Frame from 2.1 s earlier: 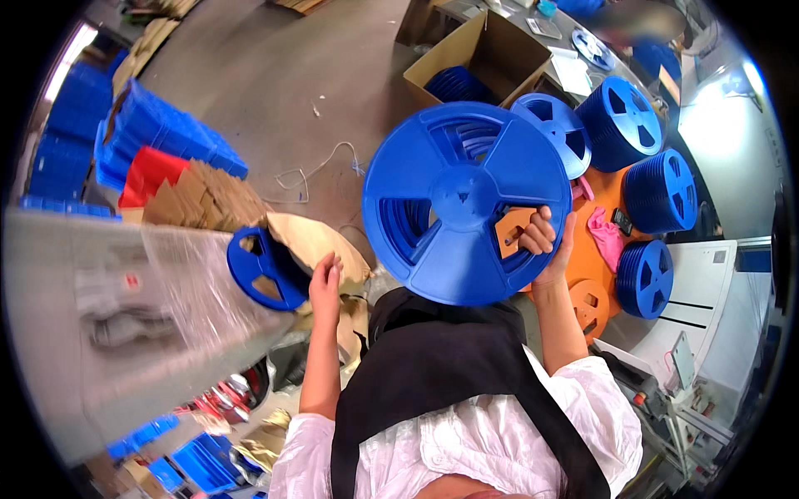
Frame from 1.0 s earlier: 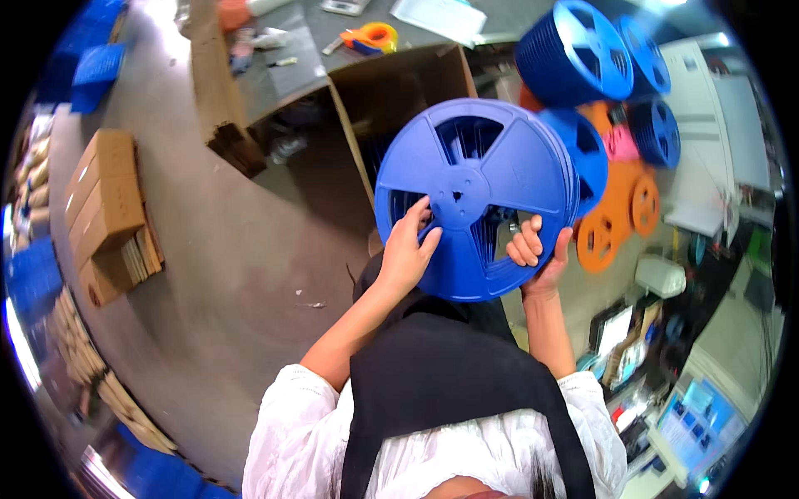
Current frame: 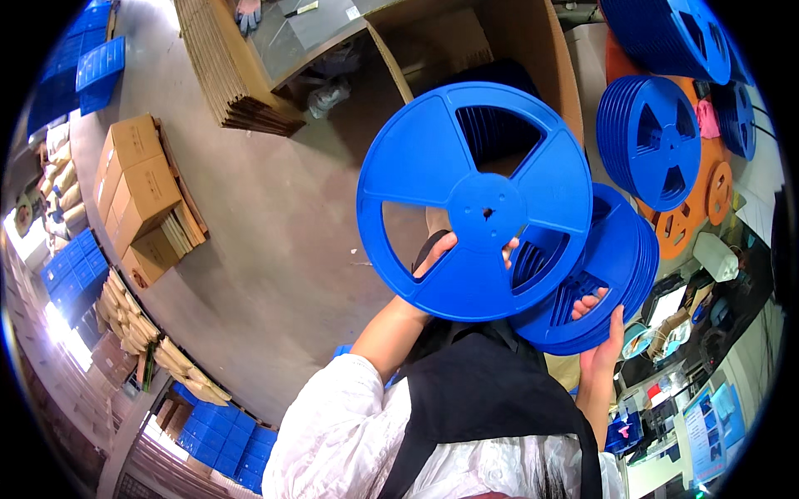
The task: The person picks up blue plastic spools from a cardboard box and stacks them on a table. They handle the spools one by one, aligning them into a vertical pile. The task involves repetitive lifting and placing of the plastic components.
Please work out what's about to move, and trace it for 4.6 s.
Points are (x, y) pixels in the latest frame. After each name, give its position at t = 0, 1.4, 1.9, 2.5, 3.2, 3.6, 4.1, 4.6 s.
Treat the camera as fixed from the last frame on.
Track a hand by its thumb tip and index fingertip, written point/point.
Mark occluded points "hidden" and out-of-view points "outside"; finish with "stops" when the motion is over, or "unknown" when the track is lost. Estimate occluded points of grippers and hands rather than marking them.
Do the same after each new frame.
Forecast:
stack of blue plastic spools: (589, 272) (568, 226) (561, 226) (560, 228) (594, 254) (596, 262) (585, 236) (565, 228)
bunch of blue plastic spools: (474, 202) (338, 231) (353, 243) (427, 211) (440, 229) (457, 209) (387, 208) (325, 235)
left hand: (454, 232)/(499, 215) (334, 268)/(361, 216) (373, 272)/(383, 226) (451, 264)/(429, 219) (432, 265)/(482, 239) (430, 229)/(491, 209) (362, 254)/(418, 213) (312, 290)/(340, 227)
right hand: (623, 305)/(602, 289) (645, 303)/(633, 278) (650, 296)/(635, 271) (630, 292)/(603, 263) (610, 284)/(595, 262) (622, 282)/(606, 270) (647, 306)/(633, 288) (644, 298)/(631, 282)

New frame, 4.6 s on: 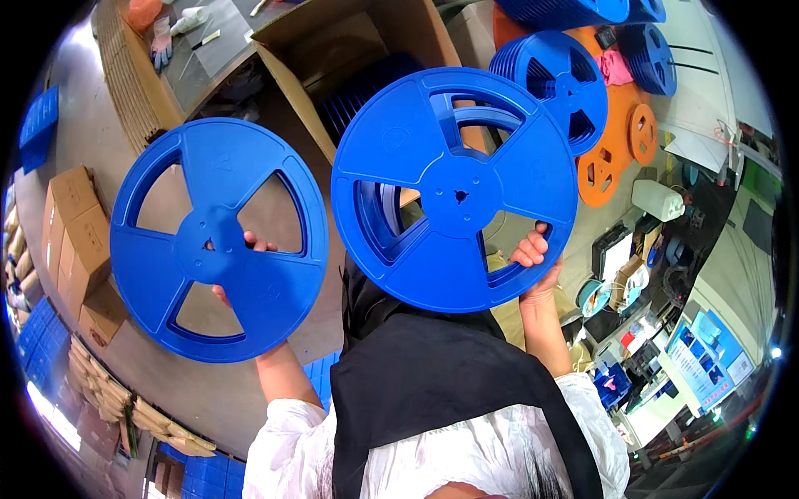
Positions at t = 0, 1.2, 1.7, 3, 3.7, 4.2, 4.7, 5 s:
stack of blue plastic spools: (456, 190) (456, 180) (483, 191) (464, 183) (394, 213) (478, 232) (508, 215) (509, 197)
bunch of blue plastic spools: (218, 240) (316, 184) (374, 170) (243, 246) (339, 222) (325, 254) (332, 226) (345, 217)
left hand: (214, 293)/(231, 231) (344, 216)/(298, 188) (399, 193)/(336, 171) (271, 271)/(273, 235) (394, 249)/(405, 226) (324, 283)/(360, 250) (320, 252)/(367, 224) (338, 251)/(385, 219)
right hand: (563, 238)/(542, 225) (570, 229)/(530, 216) (566, 242)/(514, 228) (583, 230)/(545, 211) (393, 320)/(386, 281) (500, 247)/(482, 241) (555, 231)/(527, 224) (567, 228)/(536, 220)

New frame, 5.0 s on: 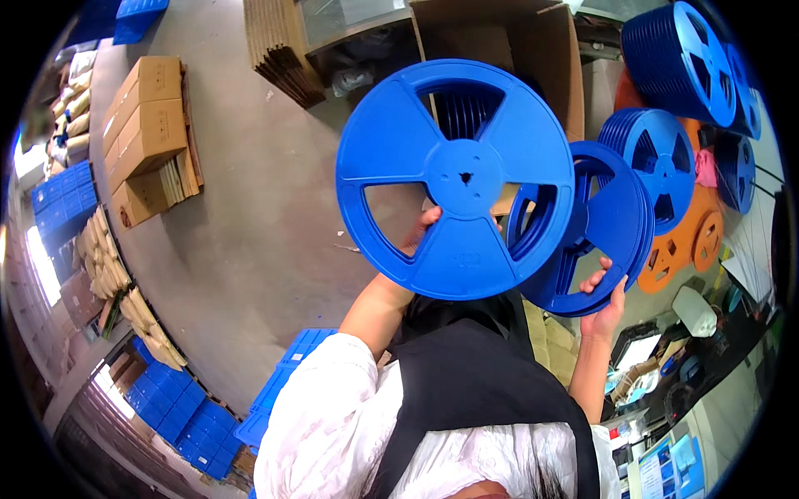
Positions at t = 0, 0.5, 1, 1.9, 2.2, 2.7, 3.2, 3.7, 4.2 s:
stack of blue plastic spools: (589, 228) (603, 238) (596, 214) (507, 140) (513, 138) (584, 180) (550, 176) (537, 184) (538, 186)
bunch of blue plastic spools: (457, 178) (481, 189) (460, 163) (436, 142) (462, 138) (459, 115) hidden hidden hidden
left hand: (439, 204)/(486, 198) (455, 214)/(502, 209) (436, 179)/(488, 179) (455, 172)/(450, 154) (471, 150)/(458, 142) (425, 196)/(426, 200) (406, 179)/(398, 156) (505, 174)/(497, 126) (406, 153)/(386, 131)
right hand: (627, 274)/(604, 258) (628, 273)/(604, 259) (628, 253)/(604, 238) (530, 147)/(521, 157) (533, 150)/(524, 158) (626, 234)/(602, 220) (630, 242)/(616, 228) (629, 240)/(606, 225) (636, 241)/(608, 224)

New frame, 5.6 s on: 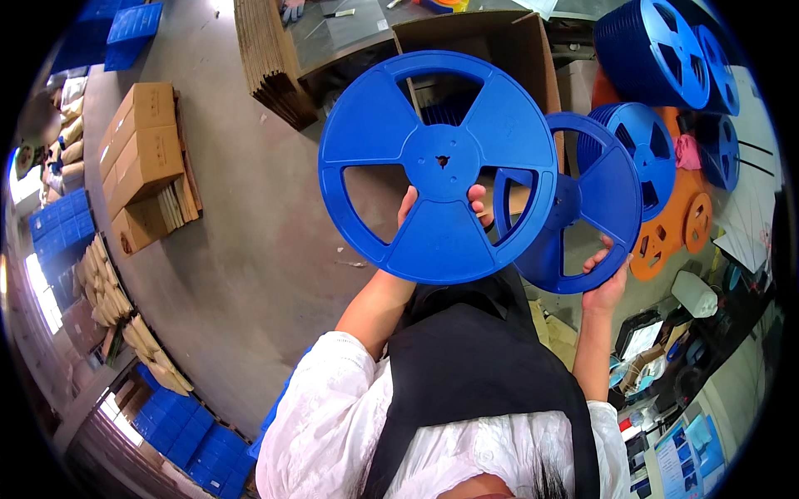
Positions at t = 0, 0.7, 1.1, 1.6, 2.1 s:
stack of blue plastic spools: (572, 203) (561, 186) (552, 176) hidden hidden
small bunch of blue plastic spools: (438, 166) (384, 164) (340, 172) (461, 151) (452, 151)
left hand: (410, 183)/(469, 174) (359, 207)/(419, 185) (363, 195)/(385, 168) (469, 195)/(506, 183) (429, 176)/(487, 170)
right hand: (631, 254)/(606, 235) (627, 248)/(611, 235) (632, 239)/(612, 221) (431, 278)/(440, 217) (581, 200)/(587, 174)

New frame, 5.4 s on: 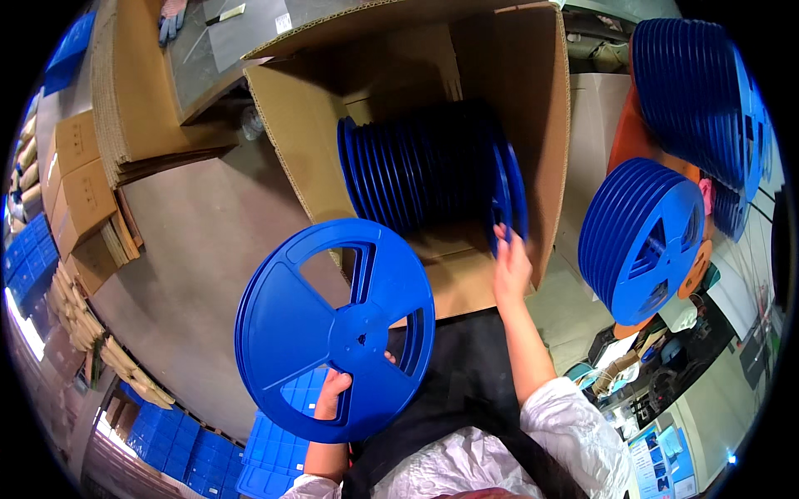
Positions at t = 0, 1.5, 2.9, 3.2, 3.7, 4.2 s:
small bunch of blue plastic spools: (337, 331) (315, 353) (319, 355) stops
single blue plastic spool: (506, 193) (437, 176) hidden hidden hidden hidden
left hand: (352, 376)/(371, 338) (325, 396)/(348, 361) (323, 396)/(351, 367) stops
right hand: (504, 240)/(505, 225) (505, 227)/(496, 211) (388, 217)/(387, 196) (392, 219)/(389, 199) (391, 245)/(386, 219) (450, 188)/(450, 175)

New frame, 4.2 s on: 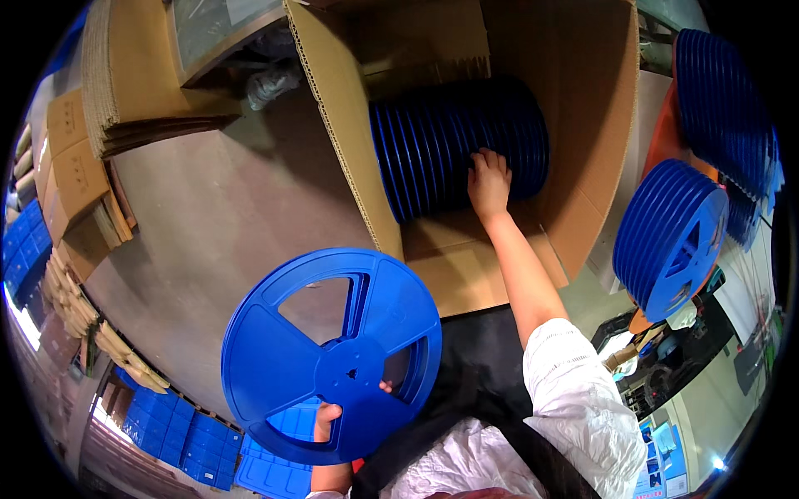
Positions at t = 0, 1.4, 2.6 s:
right hand: (472, 169)/(473, 155) (510, 189)/(520, 163) (474, 167)/(476, 164)

